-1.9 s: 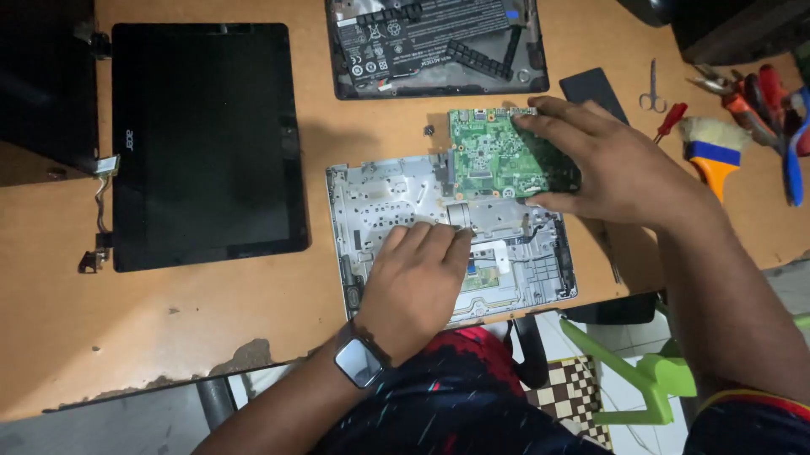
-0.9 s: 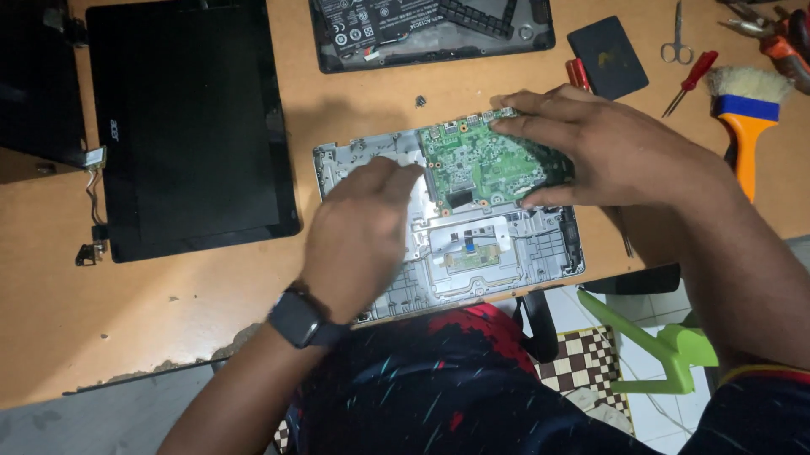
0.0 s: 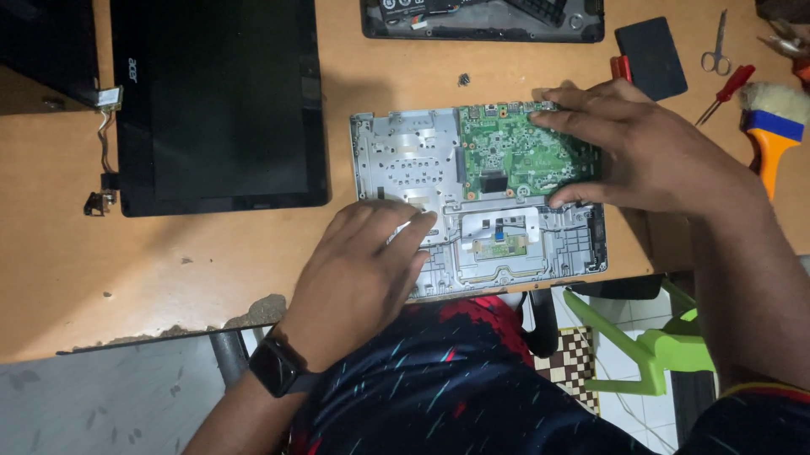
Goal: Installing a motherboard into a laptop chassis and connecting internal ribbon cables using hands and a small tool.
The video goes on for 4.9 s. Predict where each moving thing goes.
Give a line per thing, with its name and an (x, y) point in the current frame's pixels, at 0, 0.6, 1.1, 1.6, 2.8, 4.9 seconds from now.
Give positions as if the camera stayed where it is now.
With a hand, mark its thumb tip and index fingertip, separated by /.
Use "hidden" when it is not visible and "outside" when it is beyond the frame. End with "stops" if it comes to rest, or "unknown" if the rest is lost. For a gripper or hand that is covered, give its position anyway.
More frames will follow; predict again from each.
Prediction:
green motherboard: (528, 152) (528, 151) (529, 151) (528, 154) (526, 165) (538, 167)
left hand: (419, 258)/(429, 221) (417, 264)/(428, 227) (459, 264)/(461, 212) (464, 265)/(468, 200) (473, 188)/(481, 149) unknown
right hand: (564, 207)/(538, 116) (564, 206)/(538, 116) (565, 207)/(540, 120) (588, 202)/(586, 114) (599, 179)/(615, 138) (544, 385)/(535, 383)

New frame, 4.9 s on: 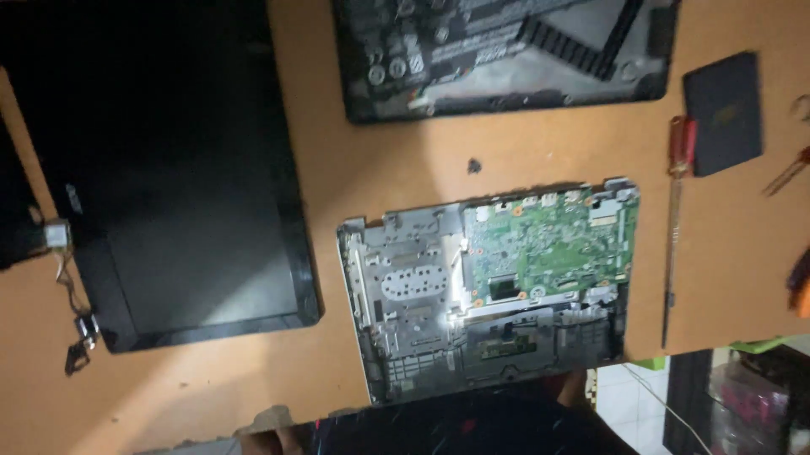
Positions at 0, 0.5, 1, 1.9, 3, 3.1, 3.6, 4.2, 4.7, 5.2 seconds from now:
long red-handled screwdriver: (673, 231) (673, 231) (673, 231) (673, 231) outside outside outside (724, 96) (767, 108) (804, 122)
right hand: (547, 379)/(539, 376) (597, 351)/(574, 349) (552, 379)/(562, 370) (682, 296)/(707, 278) outside outside outside (724, 105)/(707, 83) outside/(788, 97) outside/(806, 111)

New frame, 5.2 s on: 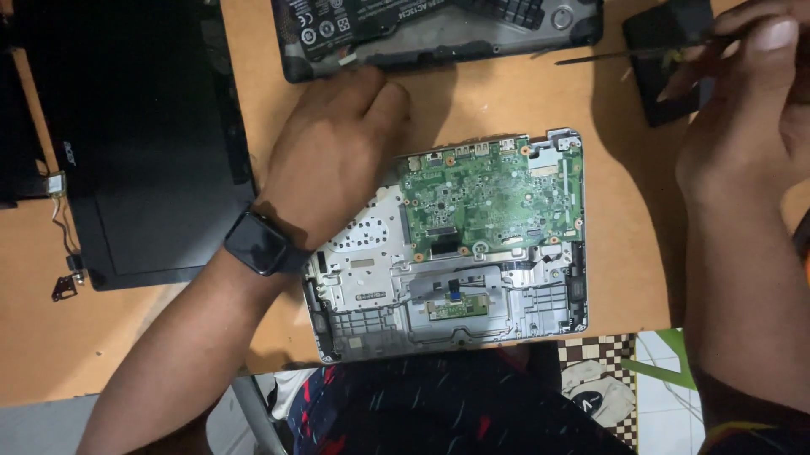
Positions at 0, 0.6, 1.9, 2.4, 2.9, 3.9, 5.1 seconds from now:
long red-handled screwdriver: (715, 42) (704, 49) hidden hidden (707, 83) (673, 61) (639, 169)
left hand: (382, 122)/(390, 121) (372, 99)/(362, 106) (364, 115)/(369, 97) (356, 113)/(367, 87) (373, 119)/(366, 114) (368, 133)/(373, 131) (417, 147)/(433, 149)
right hand: (785, 31)/(723, 34) (767, 30)/(712, 35) unknown

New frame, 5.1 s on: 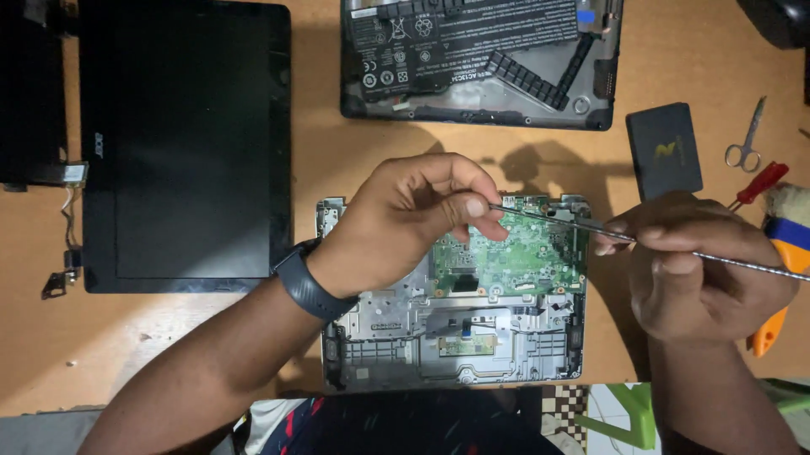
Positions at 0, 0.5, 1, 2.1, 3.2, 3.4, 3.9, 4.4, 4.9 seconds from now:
long red-handled screwdriver: (664, 245) (671, 263) (666, 249) (696, 191) (678, 221) (680, 225) (712, 210) (681, 204) (672, 202)
left hand: (483, 201)/(495, 204) (489, 207)/(499, 212) (490, 197)/(493, 207) (495, 208)/(516, 209) (498, 237)/(513, 208) (500, 242)/(517, 202) (470, 202)/(494, 174) (465, 301)/(455, 314) (477, 328)/(463, 333)
right hand: (671, 251)/(648, 231) (678, 266)/(657, 248) (661, 250)/(642, 237) (681, 187)/(659, 194) (669, 221)/(658, 210) (679, 223)/(665, 216) (757, 208)/(735, 195) (717, 208)/(678, 195) (711, 190)/(674, 194)

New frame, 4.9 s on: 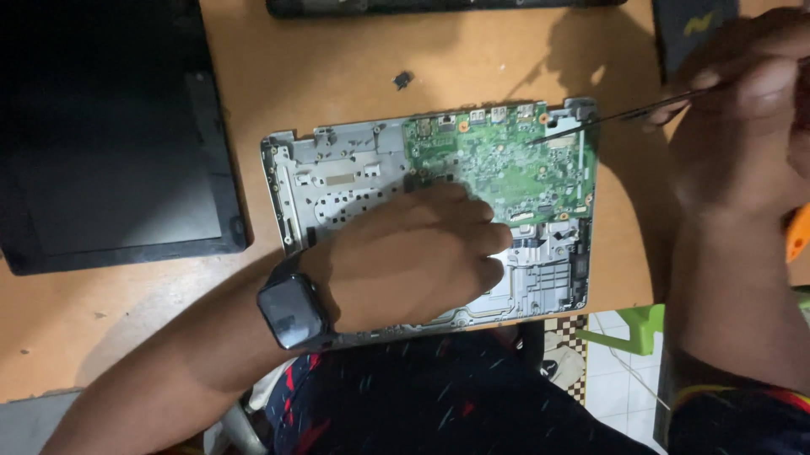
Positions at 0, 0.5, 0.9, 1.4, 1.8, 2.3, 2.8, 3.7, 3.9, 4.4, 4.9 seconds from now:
long red-handled screwdriver: (709, 91) (708, 114) (700, 135) (721, 114) (790, 117) (765, 139) (747, 149) (729, 134) (729, 111) (729, 107) outside
left hand: (468, 270)/(452, 277) (513, 196)/(511, 197) (529, 202)/(523, 205) (519, 181)/(526, 174) (507, 160)/(508, 139) (514, 179)/(530, 154) (505, 181)/(518, 148) (489, 160)/(508, 129) (490, 156)/(509, 128) (481, 151)/(513, 113) (460, 127)/(489, 101)
right hand: (769, 66)/(710, 82) (649, 137)/(634, 133) (574, 186)/(569, 165) (655, 147)/(634, 133) outside/(793, 98) (804, 139)/(751, 117) (766, 154)/(725, 132) (687, 134)/(674, 123) (705, 116)/(690, 95) (732, 104)/(706, 96) outside/(776, 79)

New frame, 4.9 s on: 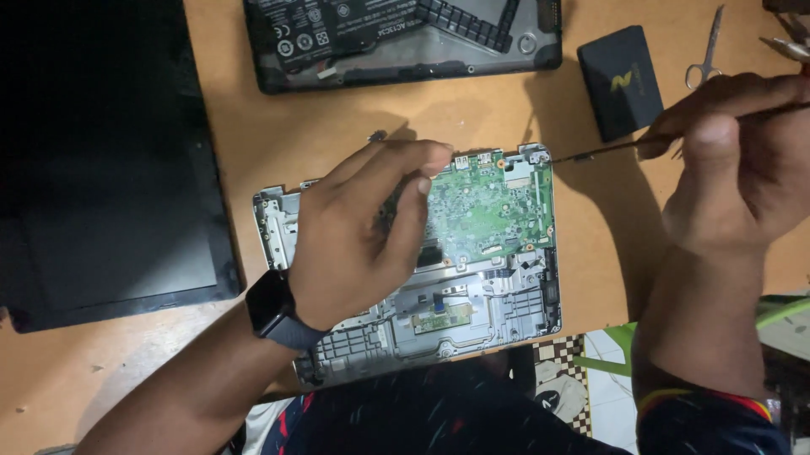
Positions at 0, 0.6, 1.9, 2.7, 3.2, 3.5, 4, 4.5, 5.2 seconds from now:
long red-handled screwdriver: (715, 126) (706, 114) (740, 98) (737, 128) (761, 93) (771, 98) (741, 105) (745, 93) (749, 96)
left hand: (420, 178)/(443, 156) (427, 181)/(446, 163) (466, 226)/(479, 177) outside/(769, 164) outside/(795, 106) (802, 97)/(777, 118) (764, 124)/(781, 94) (787, 95)/(766, 105) (784, 89)/(806, 110)
right hand: (710, 115)/(679, 125) (673, 105)/(663, 112) (608, 125)/(630, 143) (574, 142)/(609, 168) (603, 119)/(606, 132) (624, 147)/(613, 131) (616, 153)/(600, 143) (615, 152)/(603, 136) (622, 150)/(618, 122)

